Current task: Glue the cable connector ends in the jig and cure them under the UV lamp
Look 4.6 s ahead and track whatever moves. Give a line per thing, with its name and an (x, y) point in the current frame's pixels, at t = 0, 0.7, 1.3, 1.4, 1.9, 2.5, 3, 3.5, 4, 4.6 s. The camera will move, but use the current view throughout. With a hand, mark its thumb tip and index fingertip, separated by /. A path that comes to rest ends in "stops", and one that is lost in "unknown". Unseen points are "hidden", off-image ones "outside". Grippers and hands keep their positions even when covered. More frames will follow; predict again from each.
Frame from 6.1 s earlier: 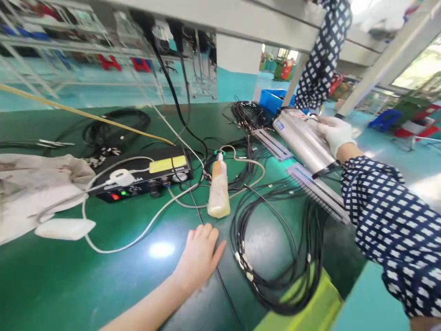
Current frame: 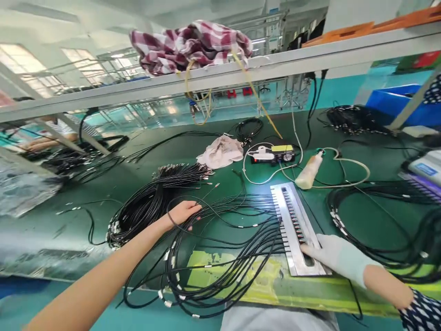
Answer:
slotted metal cable jig with hinged lid: (298, 230) (292, 224) (292, 221) (293, 220) (293, 218) (289, 199) stops
looped bundle of black cables: (217, 256) (219, 247) (226, 235) (224, 233) (232, 236) stops
single black cable: hidden hidden hidden hidden (201, 195) (206, 189) (207, 182) (201, 182) (203, 188) (202, 196)
left hand: (205, 206)/(199, 212) (209, 218)/(204, 216) (209, 209)/(205, 209) (205, 208)/(201, 210) (198, 203)/(196, 201) (209, 189)/(207, 190) (217, 195)/(220, 195) (224, 205)/(228, 203) (225, 209)/(235, 199) (228, 211)/(242, 203)
right hand: (301, 245)/(311, 248) (304, 266)/(312, 266) unknown

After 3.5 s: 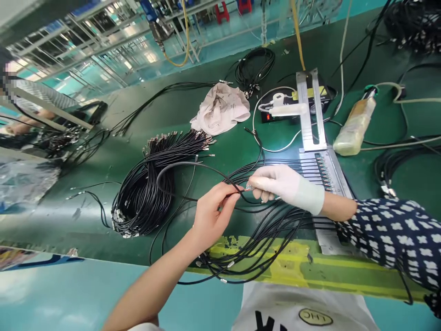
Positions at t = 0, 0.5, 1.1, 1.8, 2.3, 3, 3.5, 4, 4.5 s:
single black cable: (196, 165) (200, 177) (203, 186) (209, 202) (218, 248) (221, 259) (220, 262) (218, 250) hidden
left hand: (237, 197)/(242, 194) (239, 203)/(253, 193) (242, 201)/(261, 191) (243, 203)/(261, 193) (257, 219)/(280, 211) (261, 221)/(287, 211) (263, 219)/(286, 210) (255, 217)/(282, 208) (239, 187)/(237, 169)
right hand: (247, 180)/(252, 193) (247, 184)/(258, 199) (261, 181)/(262, 189) (342, 177)/(329, 177) (284, 200)/(288, 213) (283, 200)/(288, 211) (284, 200)/(288, 211) (284, 199)/(287, 210) (351, 174)/(337, 174)

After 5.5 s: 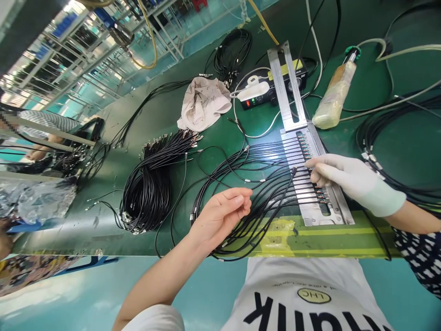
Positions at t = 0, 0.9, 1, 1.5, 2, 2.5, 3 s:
left hand: (246, 198)/(250, 195) (230, 174)/(239, 173) (219, 155)/(226, 152) (212, 116)/(213, 116) (209, 119)/(204, 122) (208, 122)/(201, 125) (210, 133)/(206, 134)
right hand: (315, 165)/(307, 166) (312, 164)/(306, 166) (311, 165)/(305, 167) (279, 150)/(278, 156) (244, 142)/(246, 145) (238, 138)/(237, 139) (237, 138)/(233, 133)

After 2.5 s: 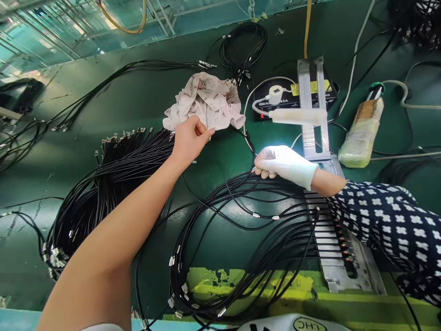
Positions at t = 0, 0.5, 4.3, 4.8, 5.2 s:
crumpled pale pink cloth: (205, 103) (208, 115) (216, 132) stops
left hand: (213, 132)/(204, 135) (219, 151)/(213, 151) unknown
right hand: (258, 166)/(257, 167) (257, 166)/(251, 157) unknown

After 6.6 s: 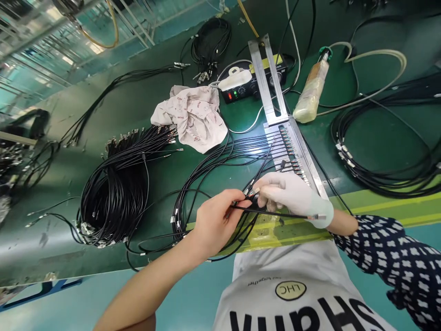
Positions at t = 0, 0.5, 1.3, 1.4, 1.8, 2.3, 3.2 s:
single black cable: (241, 208) (253, 217) (252, 208) (248, 202) (245, 188) (225, 174) (261, 194)
left hand: (241, 202)/(244, 203) (243, 209)/(263, 198) (248, 205)/(256, 196) (250, 203)/(254, 197) (244, 196)/(253, 181) (231, 187)/(239, 186) (273, 199)/(274, 197)
right hand: (255, 190)/(254, 195) (259, 190)/(262, 203) (264, 182)/(265, 193) (266, 179)/(265, 188) (268, 179)/(266, 189) (265, 182)/(265, 194) (302, 182)/(296, 180)

